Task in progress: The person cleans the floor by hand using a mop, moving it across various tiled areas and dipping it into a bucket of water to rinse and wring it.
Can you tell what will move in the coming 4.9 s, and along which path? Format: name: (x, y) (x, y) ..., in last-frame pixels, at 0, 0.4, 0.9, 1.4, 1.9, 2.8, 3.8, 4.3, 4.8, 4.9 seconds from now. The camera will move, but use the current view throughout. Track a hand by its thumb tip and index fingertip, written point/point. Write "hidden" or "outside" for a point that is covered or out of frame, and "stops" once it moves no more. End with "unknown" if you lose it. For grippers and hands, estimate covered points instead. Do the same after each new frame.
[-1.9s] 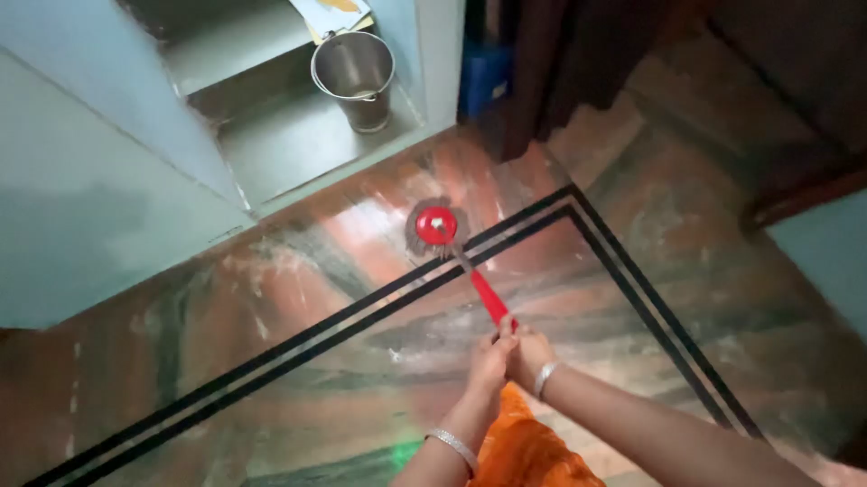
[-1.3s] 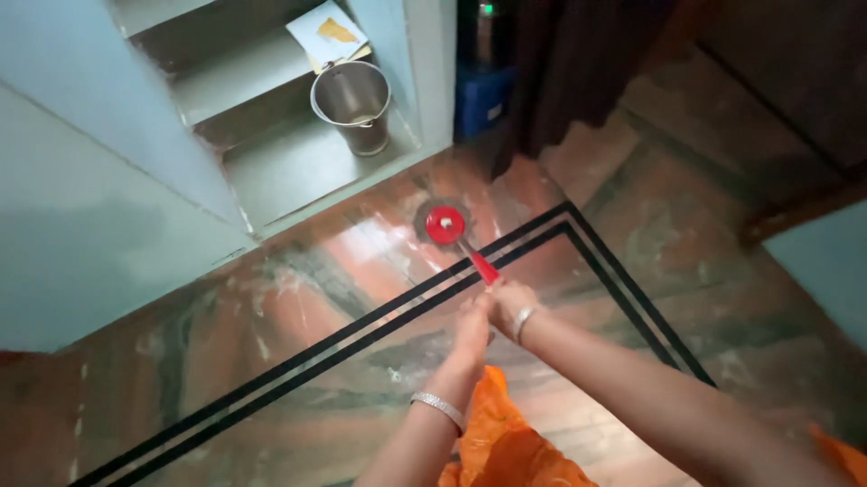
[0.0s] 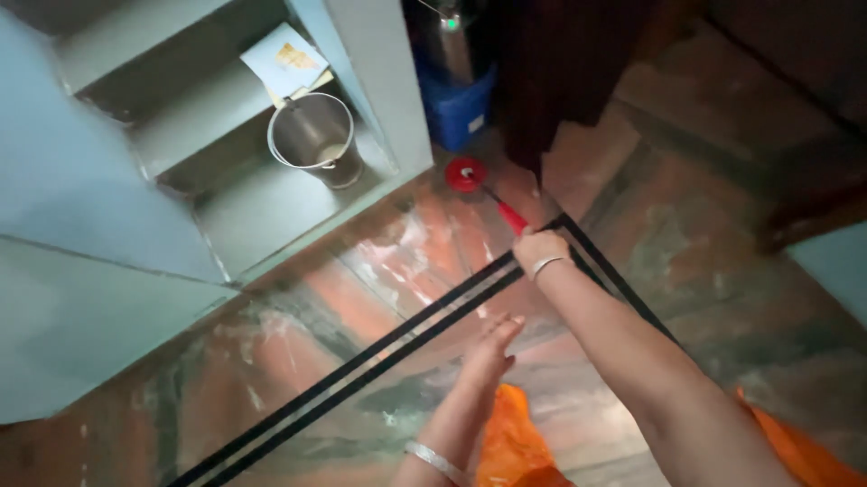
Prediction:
red spin mop: (493, 198) (546, 340) (557, 332) (564, 157) (618, 304) (628, 118) (693, 306) (738, 187) (805, 382) (808, 417)
left hand: (515, 320)/(511, 312) (598, 419)/(587, 416) (606, 416)/(599, 411) (585, 261)/(573, 262) (661, 367)/(662, 377) (660, 193)/(648, 194) (753, 380)/(737, 392) (802, 287)/(787, 294) outside/(866, 468) outside
right hand: (524, 240)/(534, 232) (588, 424)/(594, 421) (573, 445)/(569, 428) (590, 211)/(588, 208) (635, 413)/(634, 413) (646, 171)/(644, 164) (713, 423)/(712, 417) (750, 249)/(753, 245) outside outside

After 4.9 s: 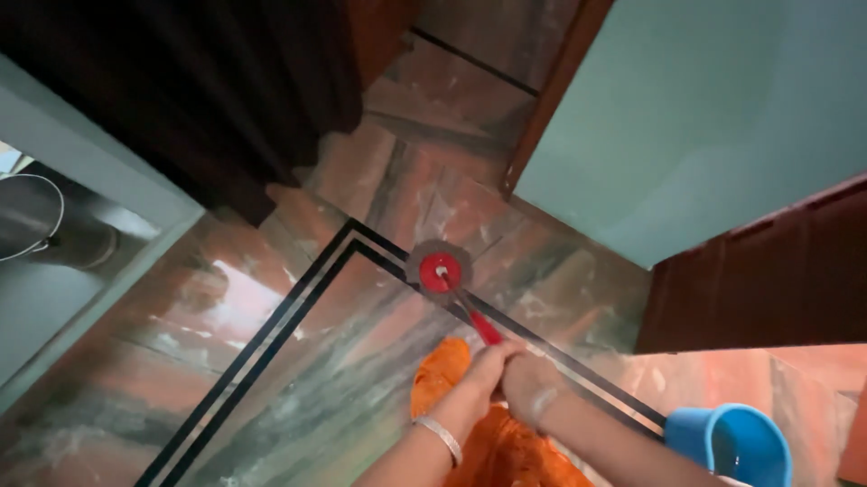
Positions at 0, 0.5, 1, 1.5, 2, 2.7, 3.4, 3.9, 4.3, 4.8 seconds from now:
red spin mop: (466, 306) (459, 230) (484, 218) (510, 376) (515, 276) (453, 328) outside (341, 447) (444, 349) outside
left hand: (518, 343)/(526, 354) (486, 280)/(491, 277) (506, 281)/(504, 281) (586, 423)/(577, 423) (530, 308)/(528, 306) (511, 378)/(513, 375) outside outside/(400, 483) (504, 407)/(480, 397) outside
right hand: (525, 405)/(514, 392) (481, 312)/(486, 306) (499, 279)/(500, 275) (552, 476)/(547, 461) (509, 328)/(509, 323) (513, 408)/(517, 392) outside (385, 476)/(380, 467) (470, 401)/(463, 384) outside

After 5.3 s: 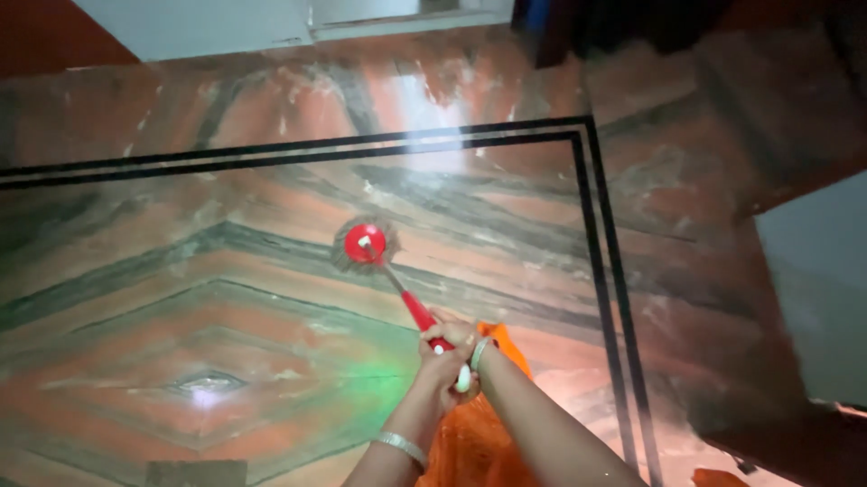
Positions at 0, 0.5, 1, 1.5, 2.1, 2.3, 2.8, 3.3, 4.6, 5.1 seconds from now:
red spin mop: (398, 284) (559, 280) (391, 257) (197, 339) (328, 228) (387, 209) (391, 156) (283, 170) (468, 297) outside
left hand: (474, 336)/(441, 331) (585, 353)/(549, 343) (405, 331)/(399, 330) (263, 338)/(261, 361) (360, 296)/(341, 293) (386, 272)/(376, 275) (356, 200)/(359, 200) (337, 220)/(286, 200) (503, 429)/(498, 396) outside
right hand: (426, 332)/(424, 310) (537, 334)/(541, 315) (381, 332)/(407, 297) (257, 373)/(261, 340) (346, 292)/(360, 272) (370, 279)/(385, 268) (358, 204)/(371, 206) (304, 223)/(307, 207) (535, 347)/(519, 316) outside

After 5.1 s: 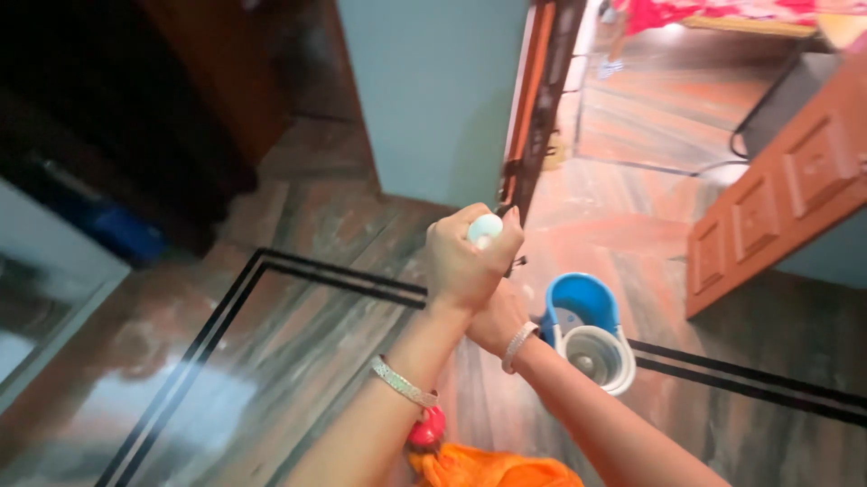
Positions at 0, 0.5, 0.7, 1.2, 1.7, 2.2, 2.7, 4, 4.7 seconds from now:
red spin mop: (429, 418) (725, 279) (742, 232) (743, 101) (734, 101) (748, 93) (717, 136) (709, 140) (729, 112)
left hand: (516, 214)/(495, 238) outside unknown
right hand: (442, 303)/(448, 281) (722, 146)/(713, 154) outside/(844, 52) outside/(787, 1) (729, 50)/(738, 42) (748, 42)/(769, 22) (658, 176)/(665, 160) (655, 175)/(663, 158) (663, 163)/(675, 142)

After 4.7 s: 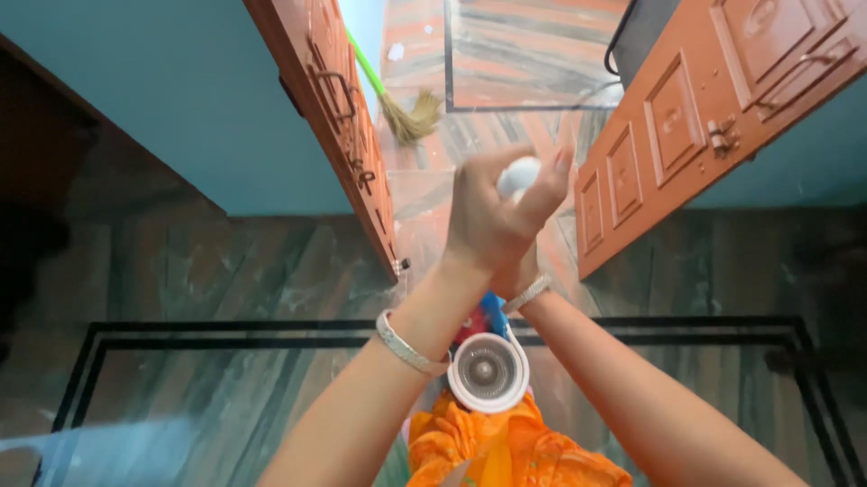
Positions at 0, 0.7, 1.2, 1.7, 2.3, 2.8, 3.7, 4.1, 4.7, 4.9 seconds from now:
red spin mop: (516, 180) (510, 203) (455, 337) outside outside outside (590, 353) (523, 398) (648, 361) (571, 350)
left hand: (565, 162)/(539, 202) (551, 199)/(535, 226) (614, 171)/(567, 231) unknown
right hand: (465, 234)/(476, 198) (474, 233)/(475, 198) (467, 230)/(487, 199) (591, 332)/(634, 280) outside (636, 454)/(673, 409) (595, 343)/(580, 342) (522, 392)/(513, 383) (566, 369)/(614, 332) (532, 361)/(559, 340)

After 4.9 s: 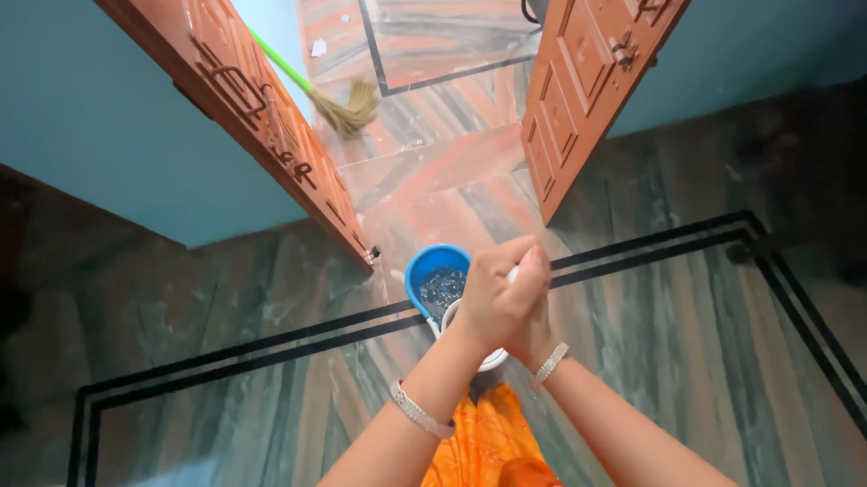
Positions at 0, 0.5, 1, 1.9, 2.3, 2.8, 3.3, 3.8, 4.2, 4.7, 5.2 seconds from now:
red spin mop: (513, 276) (524, 313) (484, 338) (472, 338) (495, 308) (395, 372) outside outside outside outside (219, 402)
left hand: (540, 261)/(543, 281) (565, 304)/(558, 314) (557, 298)/(550, 305) (538, 290)/(543, 311) (517, 300)/(515, 308) (424, 59)/(463, 203) unknown
right hand: (492, 302)/(511, 276) (508, 309)/(504, 276) (506, 311)/(493, 294) (491, 315)/(501, 289) (480, 321)/(481, 291) (380, 231)/(422, 146) outside outside outside outside (310, 425)/(295, 411)

